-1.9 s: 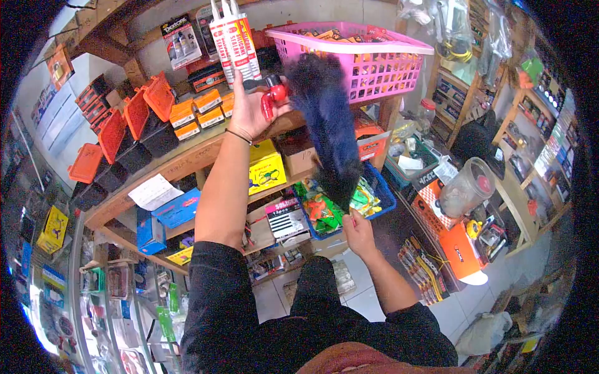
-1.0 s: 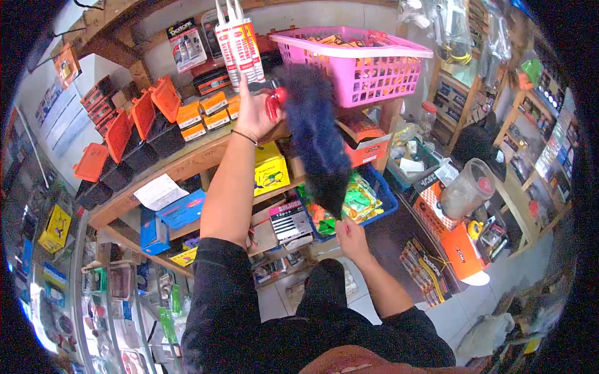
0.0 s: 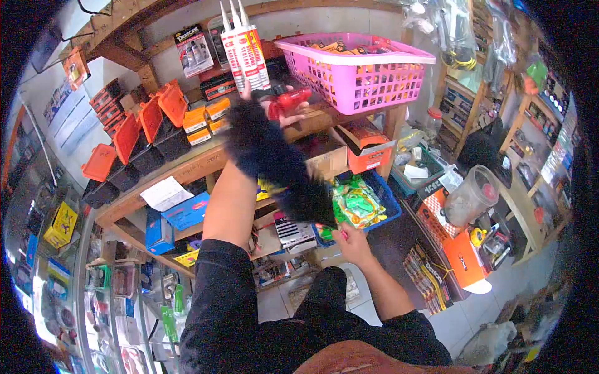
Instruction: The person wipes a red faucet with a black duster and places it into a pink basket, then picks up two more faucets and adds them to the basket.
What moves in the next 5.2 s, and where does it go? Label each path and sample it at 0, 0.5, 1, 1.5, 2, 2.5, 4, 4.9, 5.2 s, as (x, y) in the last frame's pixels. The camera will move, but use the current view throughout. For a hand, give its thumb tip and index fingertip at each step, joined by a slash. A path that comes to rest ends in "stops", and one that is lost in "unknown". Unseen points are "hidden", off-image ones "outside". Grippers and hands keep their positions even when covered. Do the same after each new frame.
black and blue feather duster: (279, 164) (328, 144) (291, 153) (296, 157) (328, 145) (288, 159) (325, 143) (321, 146) (330, 144)
red faucet: (285, 101) (285, 105) (299, 98) (295, 101) (282, 107) (293, 101) (280, 107) (277, 111) (281, 106)

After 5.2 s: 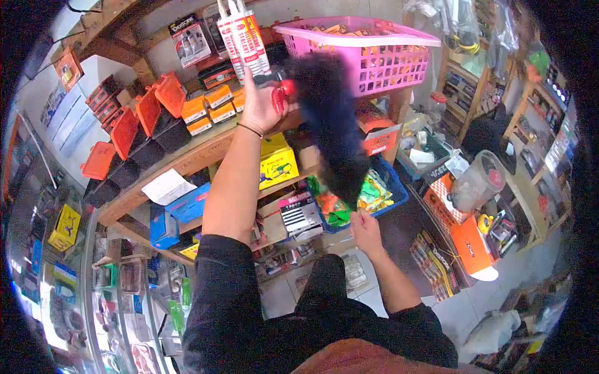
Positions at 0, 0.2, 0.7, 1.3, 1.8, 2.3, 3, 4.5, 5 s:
black and blue feather duster: (335, 129) (289, 150) (322, 137) (331, 131) (299, 145) (291, 153) (343, 121) (278, 157) (319, 135)
red faucet: (284, 91) (291, 86) (278, 99) (283, 92) (305, 81) (287, 88) (286, 92) (286, 89) (276, 102)

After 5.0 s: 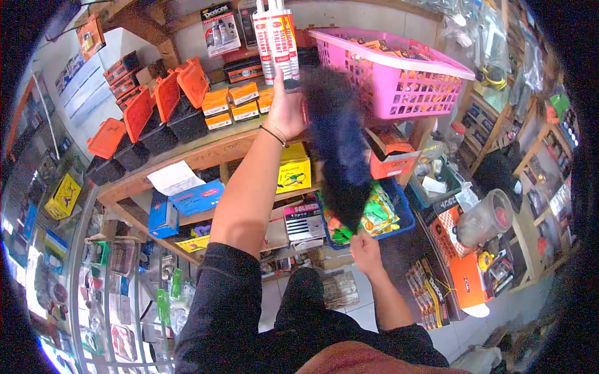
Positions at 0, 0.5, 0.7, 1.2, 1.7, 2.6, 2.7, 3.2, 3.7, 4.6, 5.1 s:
black and blue feather duster: (340, 150) (360, 146) (304, 160) (330, 153) (341, 147) (307, 232) (280, 252) (331, 286) (333, 300) (353, 278) (293, 264)
red faucet: (305, 109) (314, 100) (323, 96) (340, 105) (298, 110) (268, 202) (265, 212) (244, 269) (257, 268) (272, 295) (274, 330)
left hand: (274, 70)/(324, 84) (272, 70)/(315, 76) (273, 67)/(325, 78) (268, 67)/(320, 77) (266, 69)/(317, 75) (206, 169)/(261, 179) (208, 187)/(261, 189) (230, 233)/(262, 245) (237, 237)/(276, 243) (253, 266)/(280, 292) (276, 303)/(280, 309)
right hand: (353, 236)/(355, 244) (354, 234)/(357, 242) (354, 236)/(360, 243) (356, 237)/(360, 246) (357, 238)/(363, 247) (315, 319)/(325, 327) (308, 331)/(318, 339) (305, 367)/outside (301, 370)/outside (314, 350)/(313, 359) (267, 329)/(272, 330)

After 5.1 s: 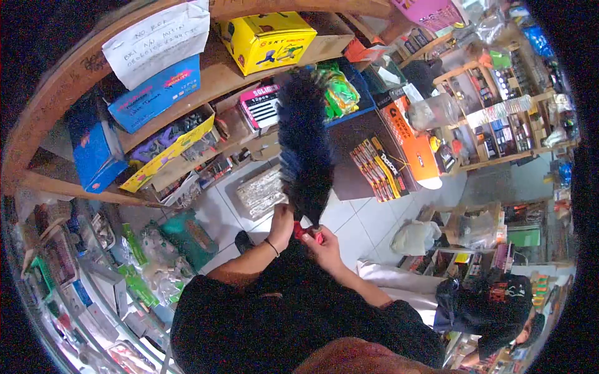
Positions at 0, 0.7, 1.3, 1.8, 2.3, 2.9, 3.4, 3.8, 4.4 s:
black and blue feather duster: (305, 150) (308, 203) (322, 201) (298, 219) (327, 202) (317, 200) (334, 190) (308, 203) (322, 189)
red faucet: (305, 233) (269, 192) (279, 183) (305, 175) (278, 180) (288, 173) (296, 167) (323, 160) (320, 163)
left hand: (290, 202)/(291, 208) (287, 170)/(310, 167) (288, 156)/(313, 149) (283, 154)/(314, 149) (269, 145)/(312, 146) (278, 138)/(321, 137) (275, 138)/(315, 134) (272, 135)/(320, 133) (290, 123)/(336, 124)
right hand: (305, 235)/(308, 234) (341, 271)/(347, 275) (347, 275)/(352, 281) (347, 278)/(353, 283) (350, 270)/(354, 275) (350, 262)/(356, 269) (353, 259)/(358, 265) (352, 258)/(358, 263) (358, 249)/(362, 257)

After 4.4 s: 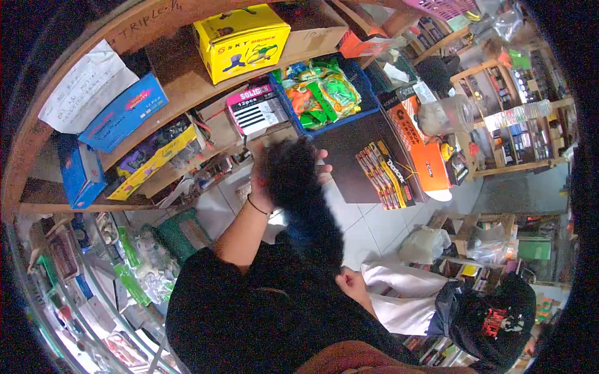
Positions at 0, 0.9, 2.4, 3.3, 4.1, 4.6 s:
black and blue feather duster: (305, 206) (278, 222) (275, 192) (246, 181) (283, 141) (247, 168)
red faucet: (287, 187) (276, 196) (295, 142) (219, 131) (216, 126) (238, 116)
left hand: (255, 140)/(309, 139) (228, 175)/(274, 159) (251, 116)/(310, 111) (174, 118)/(218, 95) (191, 100)/(234, 83) (184, 101)/(231, 82)
right hand: (338, 274)/(344, 282) (333, 278)/(339, 283) (345, 249)/(352, 254) (319, 226)/(330, 230) (316, 226)/(327, 231) (314, 225)/(325, 231)

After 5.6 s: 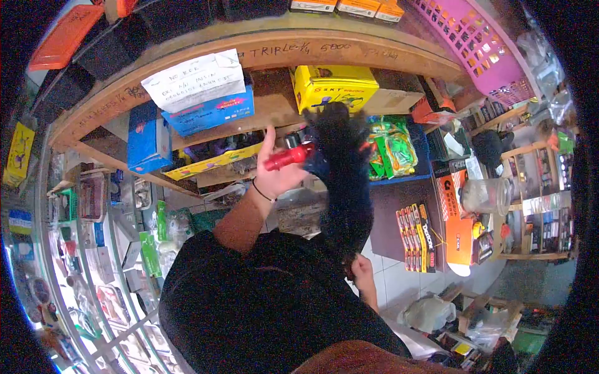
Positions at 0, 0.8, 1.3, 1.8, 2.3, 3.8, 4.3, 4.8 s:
black and blue feather duster: (343, 182) (316, 193) (314, 194) (346, 189) (319, 198) (349, 180) (331, 150) (342, 138)
red faucet: (294, 155) (270, 169) (286, 167) (301, 164) hidden (300, 159) (292, 143) (280, 119)
left hand: (265, 125)/(313, 123) (272, 133)/(319, 128) (267, 130)/(307, 122) (283, 131)/(324, 128) (285, 133)/(330, 135) (280, 110)/(323, 122) (330, 64)/(401, 70) (293, 41)/(361, 39)
right hand: (347, 261)/(352, 270) (346, 265)/(353, 273) (349, 265)/(351, 274) (357, 268)/(350, 273) (348, 270)/(353, 278) (360, 264)/(353, 267) (360, 249)/(368, 255) (352, 242)/(361, 247)

